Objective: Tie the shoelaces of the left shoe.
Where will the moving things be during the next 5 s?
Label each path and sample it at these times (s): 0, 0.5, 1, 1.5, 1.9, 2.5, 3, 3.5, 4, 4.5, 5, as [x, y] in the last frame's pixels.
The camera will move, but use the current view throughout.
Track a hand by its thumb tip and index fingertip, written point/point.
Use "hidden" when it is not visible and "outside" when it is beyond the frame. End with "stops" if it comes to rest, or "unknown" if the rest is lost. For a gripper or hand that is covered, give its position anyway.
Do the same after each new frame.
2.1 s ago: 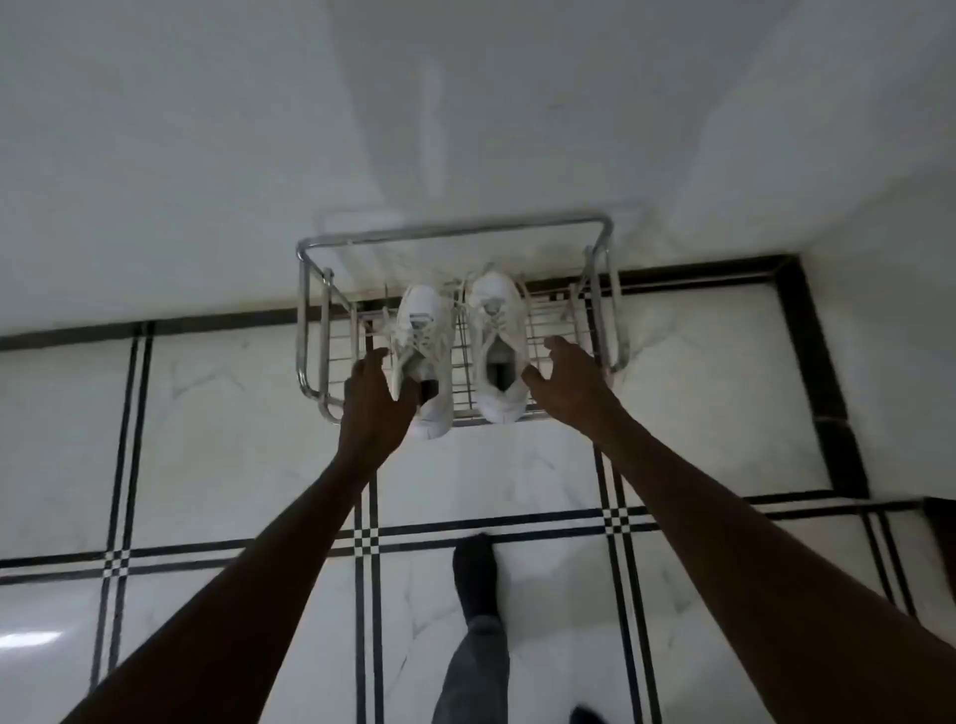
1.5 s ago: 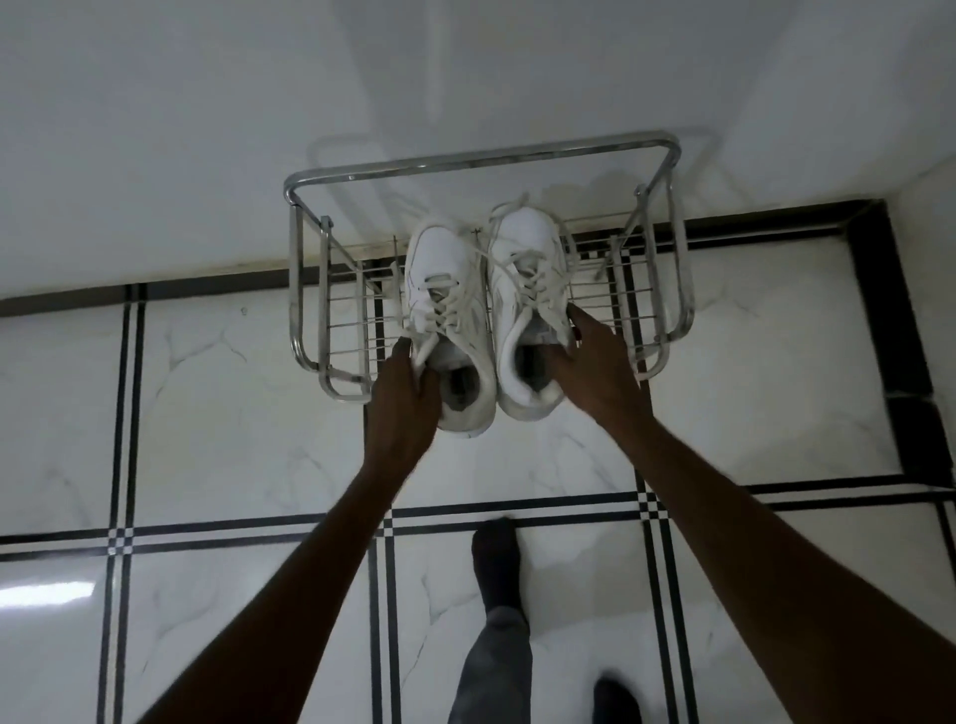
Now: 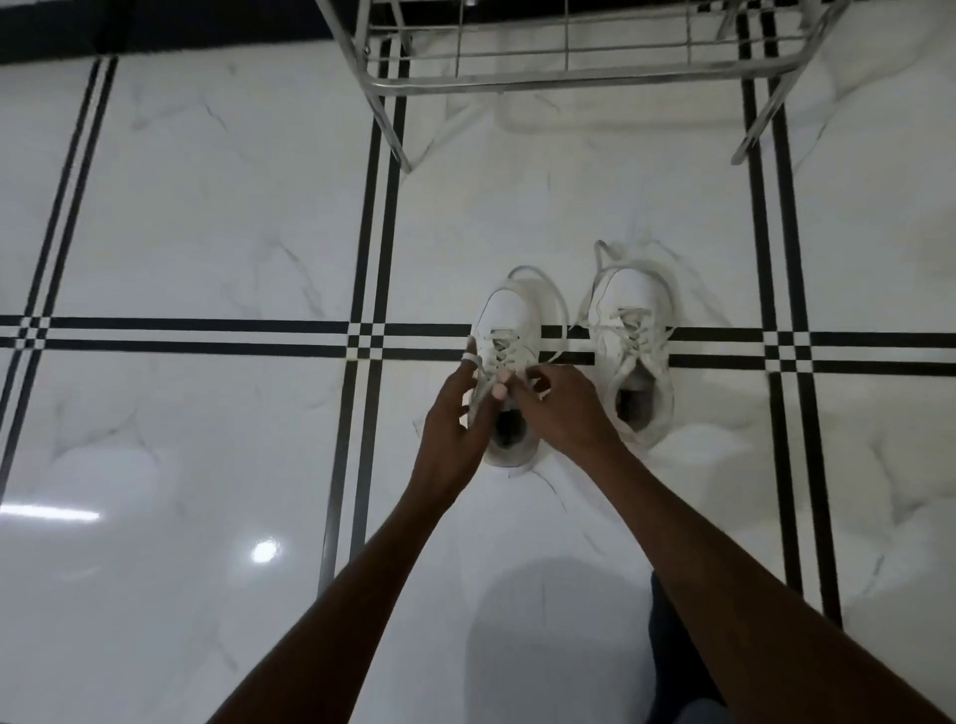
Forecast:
white left sneaker: [508, 373] [499, 392] [494, 393] [496, 391] [494, 399] [489, 414] [492, 408] [495, 396] stops
left hand: [497, 386]/[496, 352] [462, 343]/[436, 298] [408, 320]/[423, 325] [472, 374]/[464, 381] [465, 357]/[476, 375] [466, 341]/[484, 364] [460, 337]/[452, 309] [390, 359]/[387, 367] [461, 387]/[473, 365] [443, 392]/[457, 395] [444, 397]/[456, 382]
right hand: [505, 378]/[522, 381] [522, 394]/[516, 361] [491, 389]/[506, 358] [523, 359]/[528, 366] [511, 352]/[511, 360] [476, 374]/[498, 383] [497, 346]/[503, 344] [567, 343]/[578, 355] [534, 388]/[524, 380] [545, 386]/[538, 387] [522, 387]/[516, 382]

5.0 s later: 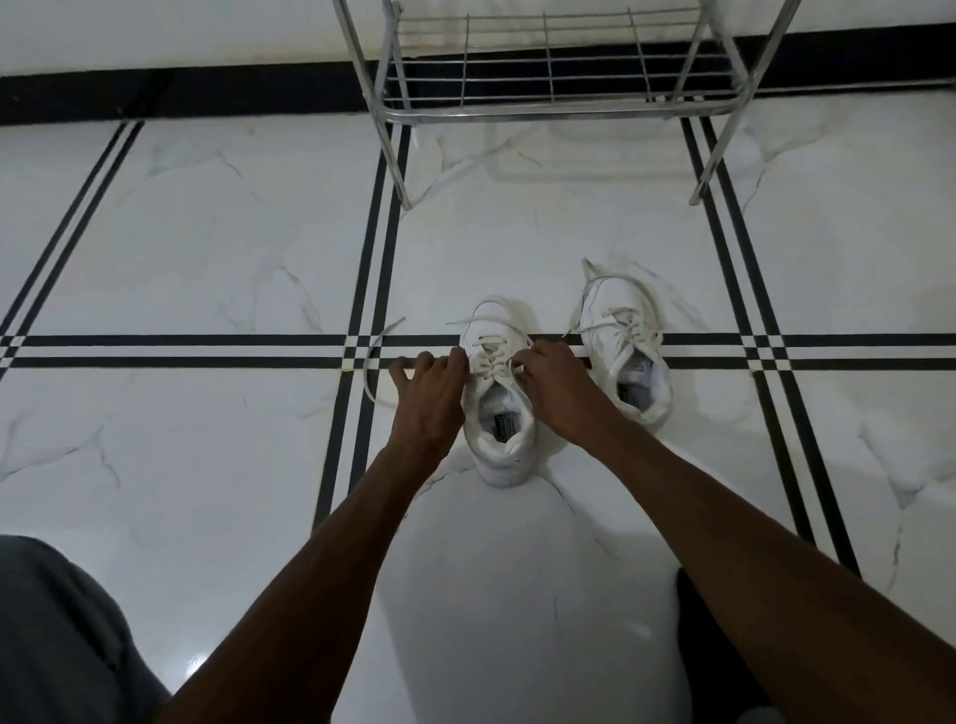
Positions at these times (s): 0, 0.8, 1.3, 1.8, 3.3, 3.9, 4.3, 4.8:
left hand: [446, 391]/[458, 375] [445, 339]/[476, 363] [468, 334]/[492, 316] [472, 353]/[466, 313] [414, 373]/[420, 378] [443, 380]/[443, 378] [449, 387]/[468, 383] [438, 394]/[462, 395]
right hand: [524, 379]/[518, 376] [540, 324]/[530, 345] [506, 335]/[494, 310] [477, 338]/[477, 343] [554, 350]/[576, 344] [552, 368]/[560, 355] [545, 367]/[537, 366] [553, 375]/[540, 356]

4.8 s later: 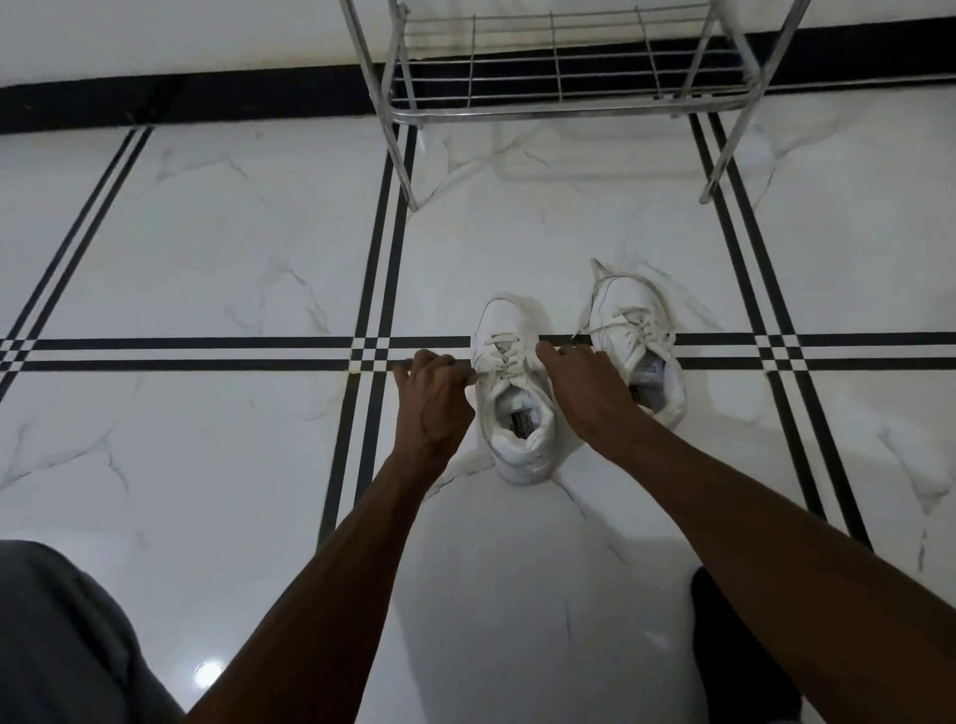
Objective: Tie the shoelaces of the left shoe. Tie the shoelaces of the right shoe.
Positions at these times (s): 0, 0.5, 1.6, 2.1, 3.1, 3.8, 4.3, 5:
white left sneaker: [512, 387] [437, 372] stops
white right sneaker: [638, 354] [638, 354] [579, 367] [558, 382] [563, 396] stops
left hand: [446, 395]/[471, 396] [394, 357]/[418, 373] [584, 386]/[569, 353] [556, 359]/[550, 357] [532, 268]/[549, 286] [550, 303]/[557, 327] [537, 329]/[546, 340] [542, 300]/[552, 325]
right hand: [563, 375]/[550, 356] [463, 382]/[466, 373] [603, 390]/[603, 364] [554, 347]/[563, 349] [550, 340]/[533, 345] [562, 324]/[567, 348] [570, 302]/[568, 312] [558, 317]/[565, 312]

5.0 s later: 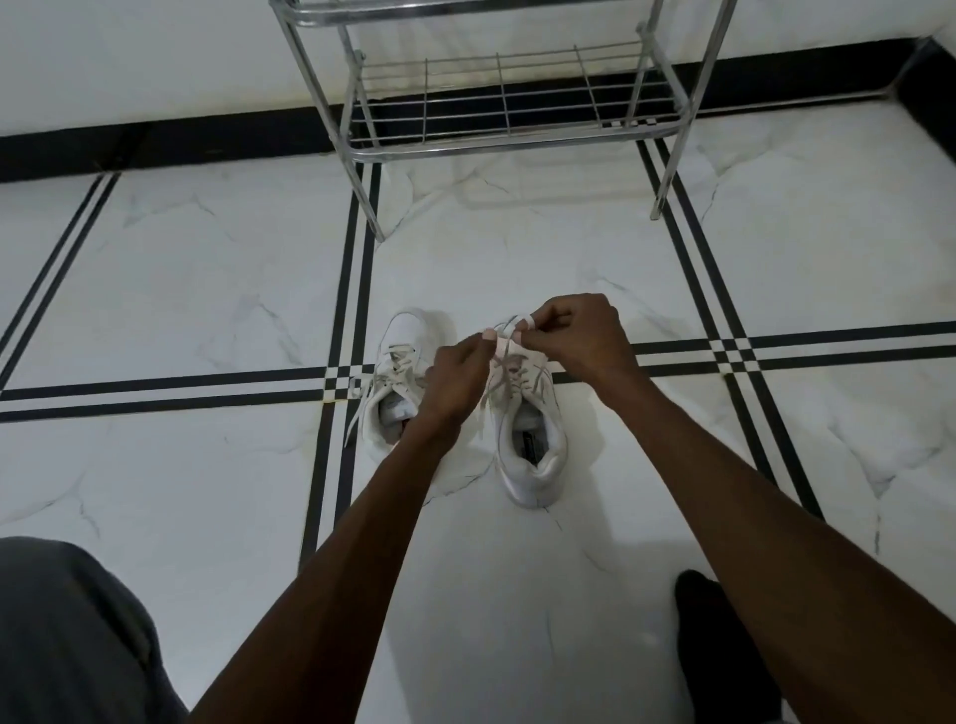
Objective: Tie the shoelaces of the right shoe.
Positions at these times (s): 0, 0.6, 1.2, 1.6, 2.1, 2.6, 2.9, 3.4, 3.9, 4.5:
left hand: [499, 322]/[512, 344] [366, 373]/[350, 387] [482, 384]/[499, 385] [459, 408]/[475, 398] [479, 393]/[486, 394] [480, 387]/[487, 401] [480, 336]/[508, 364] [505, 347]/[527, 329] [516, 356]/[497, 331] [500, 371]/[515, 347]
right hand: [516, 336]/[522, 331] [592, 371]/[597, 386] [551, 385]/[541, 387] [584, 396]/[573, 411] [551, 391]/[561, 399] [567, 396]/[566, 412] [572, 314]/[562, 336] [537, 348]/[547, 336] [515, 337]/[516, 343] [525, 357]/[528, 352]

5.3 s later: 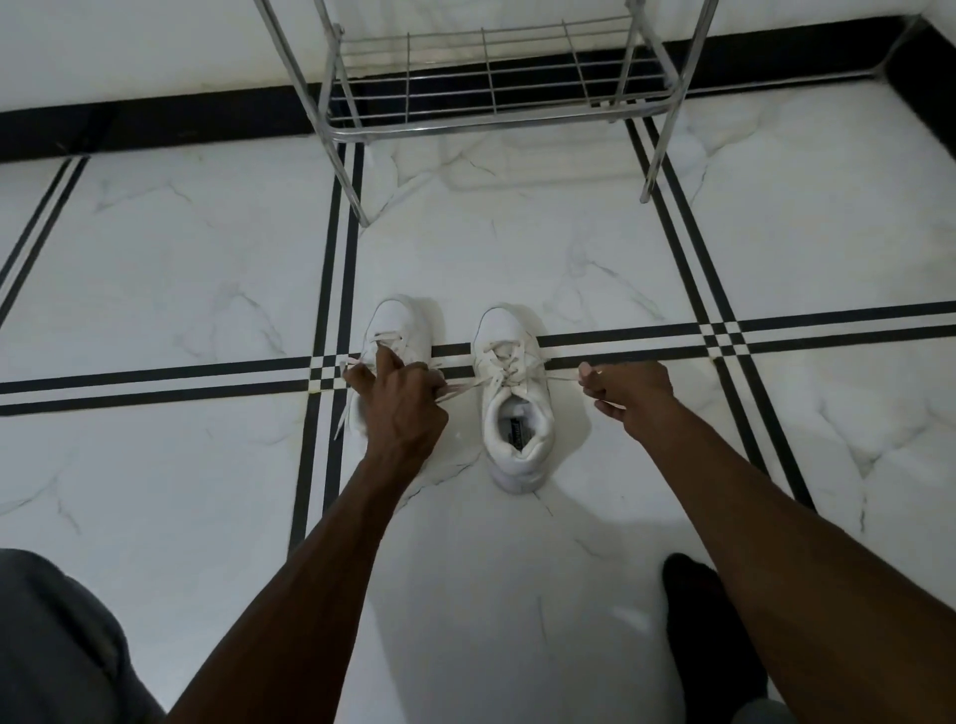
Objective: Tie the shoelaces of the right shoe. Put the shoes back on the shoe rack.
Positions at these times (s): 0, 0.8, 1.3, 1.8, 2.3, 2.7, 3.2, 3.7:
white left sneaker: [391, 369] [391, 369] [391, 369] [392, 384] [419, 357] [448, 64] outside outside
white right sneaker: [512, 396] [514, 397] [515, 397] [502, 386] [492, 356] [577, 111] outside outside
left hand: [417, 413]/[437, 395] [458, 399]/[473, 408] [455, 399]/[468, 404] [390, 375]/[384, 383] [401, 378]/[396, 361] [420, 138]/[404, 126] outside outside
right hand: [575, 371]/[590, 377] [560, 381]/[545, 371] [548, 380]/[549, 382] [511, 404]/[526, 388] [506, 377]/[521, 372] [618, 150]/[617, 140] outside outside

